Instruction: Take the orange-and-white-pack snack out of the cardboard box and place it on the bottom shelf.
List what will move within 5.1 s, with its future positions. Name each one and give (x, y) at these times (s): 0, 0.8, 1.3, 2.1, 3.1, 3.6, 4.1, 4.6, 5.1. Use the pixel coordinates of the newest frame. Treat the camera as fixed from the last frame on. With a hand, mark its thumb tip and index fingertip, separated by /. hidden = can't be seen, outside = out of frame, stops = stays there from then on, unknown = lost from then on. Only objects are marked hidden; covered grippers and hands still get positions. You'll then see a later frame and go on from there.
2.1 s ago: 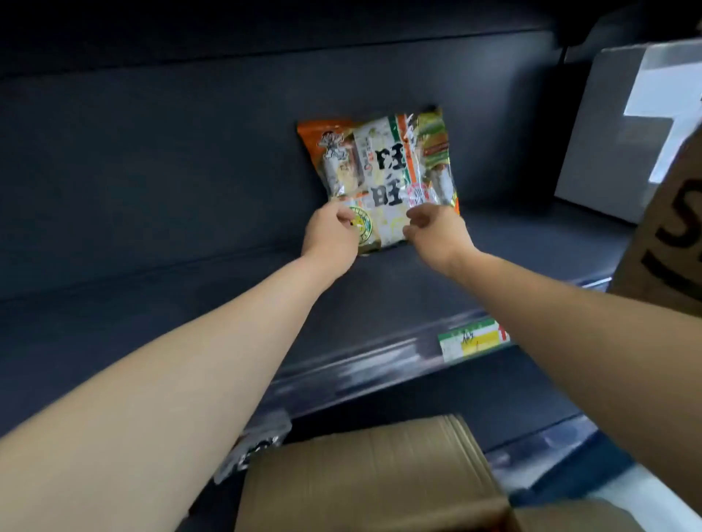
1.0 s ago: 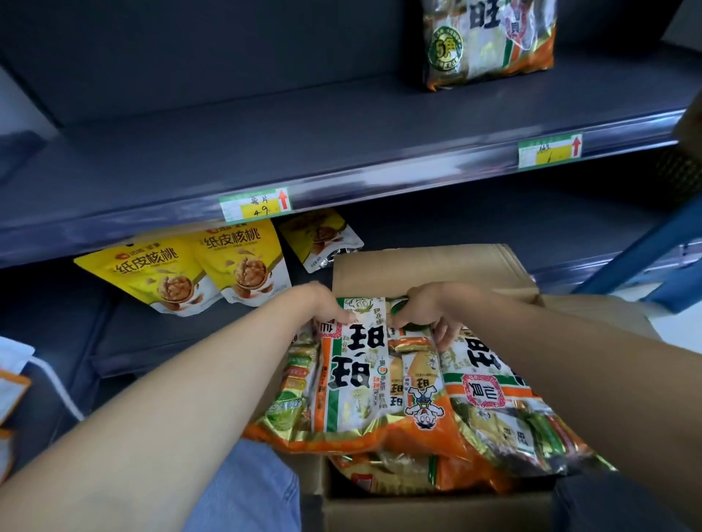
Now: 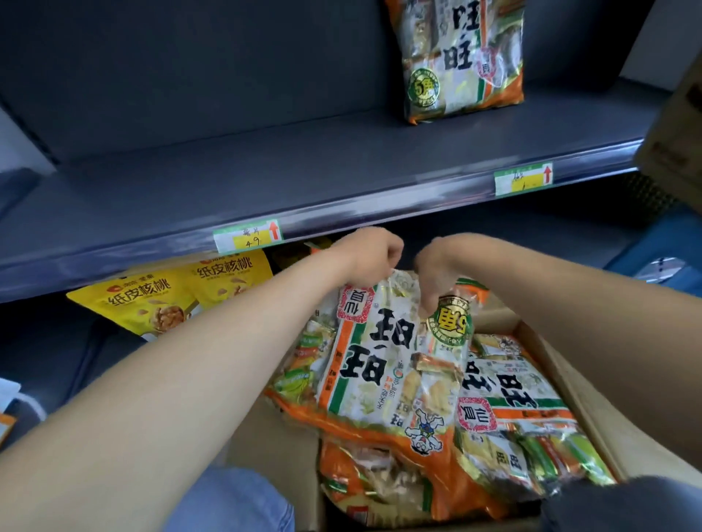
orange-and-white rice cracker bag: (378, 367) (422, 74) (437, 29) (463, 47) (465, 74) stops
orange-and-white rice cracker bag: (516, 411) (516, 411) (516, 411) (516, 411) (516, 411) (510, 421) (521, 407) (487, 299) (425, 52)
left hand: (379, 264)/(387, 267) (397, 72)/(403, 63) (435, 80)/(408, 90) (414, 90)/(396, 70) (459, 250)/(465, 246) (435, 360)/(423, 366) (453, 332)/(450, 324) (465, 228)/(485, 211) (332, 34)/(328, 12)
right hand: (409, 312)/(425, 293) (447, 105)/(446, 113) (455, 83)/(452, 89) (465, 91)/(495, 74) (462, 234)/(450, 236) (480, 357)/(486, 348) (472, 328)/(494, 332) (531, 274)/(544, 244) (501, 78)/(489, 109)

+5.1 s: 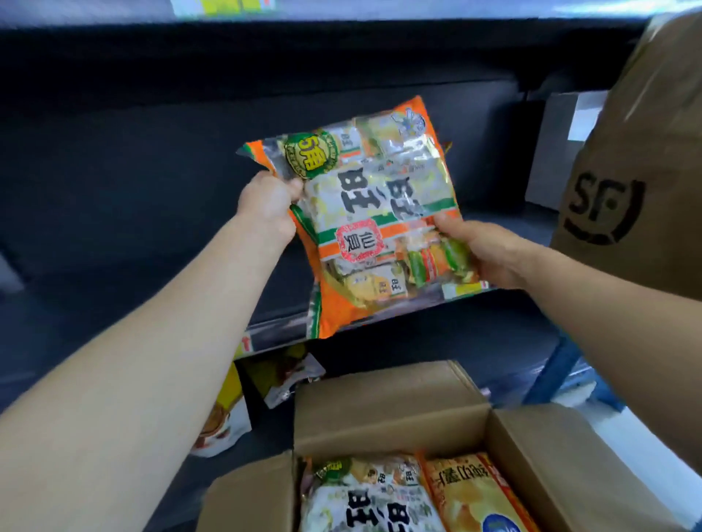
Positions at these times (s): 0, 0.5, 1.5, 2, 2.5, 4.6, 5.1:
orange-and-white rice cracker bag: (367, 214) (374, 194) (420, 186) (418, 195) (444, 143) stops
orange-and-white rice cracker bag: (367, 502) (367, 502) (367, 502) (367, 502) (367, 502) (352, 183) (375, 194)
left hand: (300, 189)/(297, 177) (311, 203)/(306, 205) (376, 231)/(367, 226) (373, 229)/(371, 223) (373, 440)/(359, 436) (288, 160)/(285, 160) (311, 222)/(293, 196)
right hand: (429, 219)/(425, 237) (404, 208)/(410, 212) (437, 208)/(449, 198) (437, 223)/(432, 213) (399, 419)/(395, 422) (403, 202)/(412, 220) (410, 194)/(448, 183)

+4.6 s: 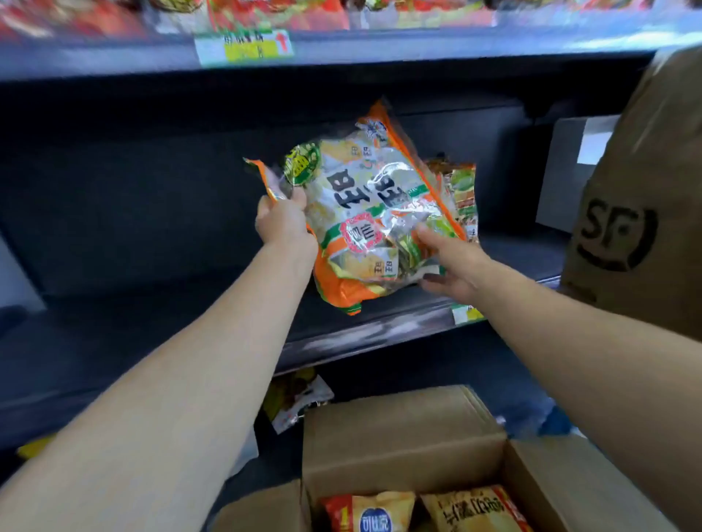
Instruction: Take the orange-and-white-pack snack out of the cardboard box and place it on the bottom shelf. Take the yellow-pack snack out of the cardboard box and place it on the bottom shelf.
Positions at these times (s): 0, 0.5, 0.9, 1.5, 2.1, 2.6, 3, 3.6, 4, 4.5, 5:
orange-and-white rice cracker bag: (362, 211) (385, 222) (399, 236) (413, 237) (423, 216) stops
yellow potato chip bag: (371, 513) (371, 513) (371, 513) (371, 513) (371, 513) (371, 513) (379, 519) (391, 528) (390, 522) (363, 422) (192, 293)
yellow potato chip bag: (477, 513) (477, 513) (477, 513) (477, 513) (477, 513) (477, 513) outside outside outside (464, 471) (352, 303)
left hand: (300, 189)/(297, 189) (321, 247)/(305, 222) (371, 260)/(342, 248) (402, 259)/(365, 245) (404, 310)/(391, 304) (371, 523)/(347, 508) unknown
right hand: (412, 228)/(421, 245) (419, 220)/(457, 209) (427, 218)/(457, 188) (455, 236)/(481, 225) (441, 292)/(443, 287) (441, 503)/(448, 488) (458, 522)/(485, 515) (456, 511)/(474, 527) (487, 503)/(496, 494) (427, 409)/(442, 402) (314, 247)/(316, 237)

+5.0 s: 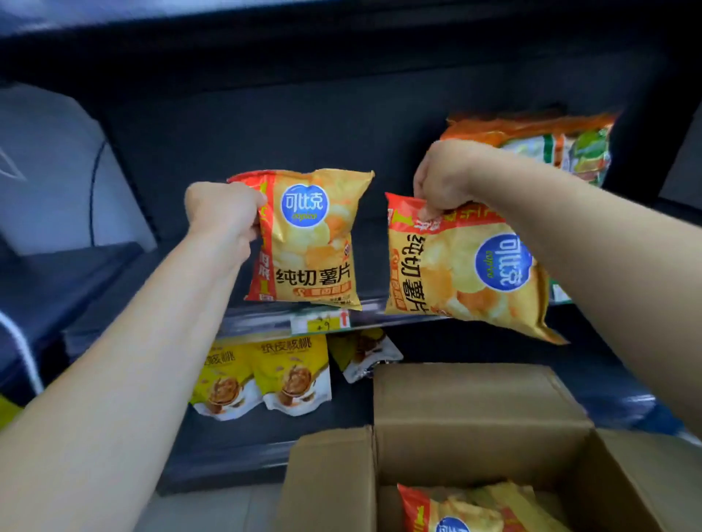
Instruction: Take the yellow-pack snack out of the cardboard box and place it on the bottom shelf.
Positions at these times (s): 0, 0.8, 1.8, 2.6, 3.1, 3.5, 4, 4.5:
yellow potato chip bag: (307, 238) (246, 234) (256, 232) (223, 205) (237, 203) (244, 200) (248, 198) (258, 197)
yellow potato chip bag: (466, 263) (338, 202) (333, 228) (300, 189) (304, 199) (314, 196) (317, 184) (315, 183)
left hand: (264, 199)/(252, 189) (210, 195)/(205, 196) (256, 220)/(230, 215) (227, 208)/(200, 205) (239, 202)/(218, 200) (246, 203)/(227, 198) (247, 200)/(235, 196) (258, 206)/(234, 196)
right hand: (424, 202)/(423, 192) (306, 215)/(306, 222) (337, 231)/(357, 225) (337, 175)/(319, 175) (322, 194)/(350, 145) (328, 215)/(347, 201) (334, 153)/(331, 127) (343, 166)/(351, 151)

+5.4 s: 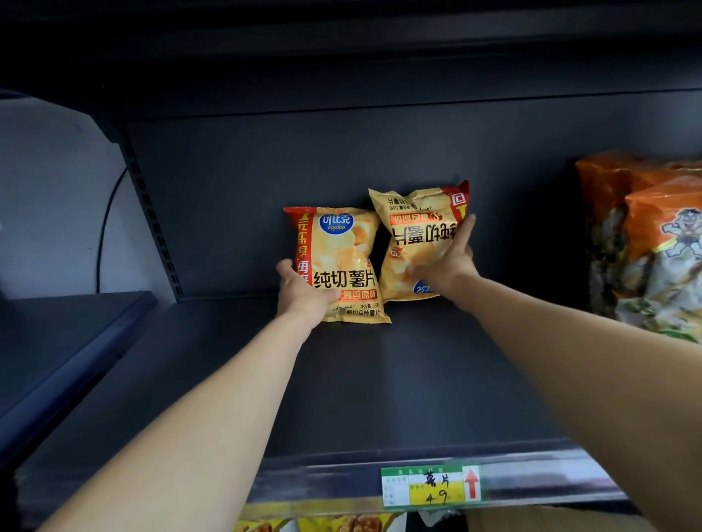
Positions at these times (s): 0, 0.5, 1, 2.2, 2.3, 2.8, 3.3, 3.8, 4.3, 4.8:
yellow potato chip bag: (337, 263) (336, 265) (332, 247) (325, 265) stops
yellow potato chip bag: (420, 241) (424, 244) (436, 235) (423, 242) (418, 240) (427, 262) (435, 240) (428, 252) stops
left hand: (336, 292)/(296, 263) (339, 292)/(307, 272) (327, 280)/(299, 248) (302, 274)/(271, 244) (323, 250)/(301, 225) (419, 260)/(397, 174) (397, 268)/(399, 261) (385, 295)/(390, 277) (500, 354)/(517, 341) outside
right hand: (407, 268)/(472, 217) (451, 234)/(446, 238) (475, 218)/(465, 218) (467, 216)/(455, 215) (465, 216)/(454, 218) (451, 229)/(429, 213) (430, 269)/(440, 280) (449, 283)/(477, 266) (523, 337)/(513, 324) outside

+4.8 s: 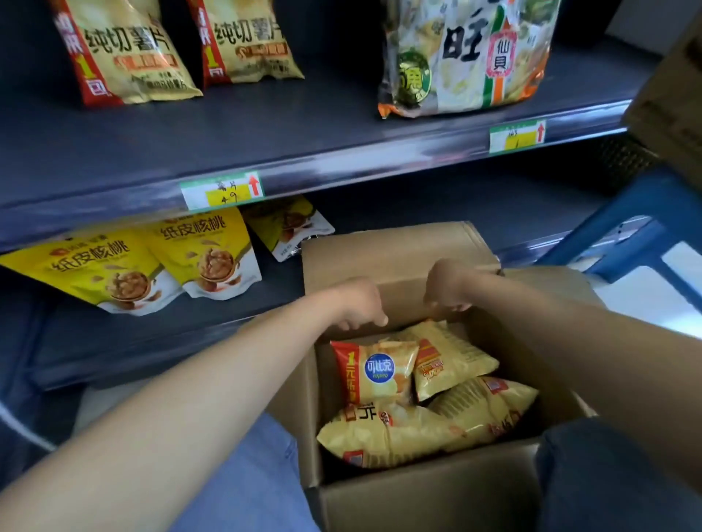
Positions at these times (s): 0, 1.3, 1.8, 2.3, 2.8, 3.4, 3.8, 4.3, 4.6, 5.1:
yellow potato chip bag: (375, 373) (357, 367) (328, 272) (194, 124) (112, 54) (103, 32) (109, 37) (64, 3) (84, 21) (84, 21)
yellow potato chip bag: (444, 358) (424, 316) (411, 182) (312, 12) (252, 1) (232, 1) (234, 7) (244, 90) stops
left hand: (386, 319)/(378, 316) (360, 360)/(349, 340) (305, 238)/(294, 209) (112, 25)/outside outside (106, 52)/(49, 14) (114, 58)/(52, 26) (167, 64)/(128, 30) (332, 175)/(333, 160) (332, 205)/(334, 194)
right hand: (424, 300)/(435, 303) (447, 292)/(446, 289) (464, 115)/(458, 126) outside outside (251, 46)/(281, 14) (267, 48)/(293, 22) (297, 72)/(315, 45) (363, 143)/(362, 126) (365, 166)/(360, 166)

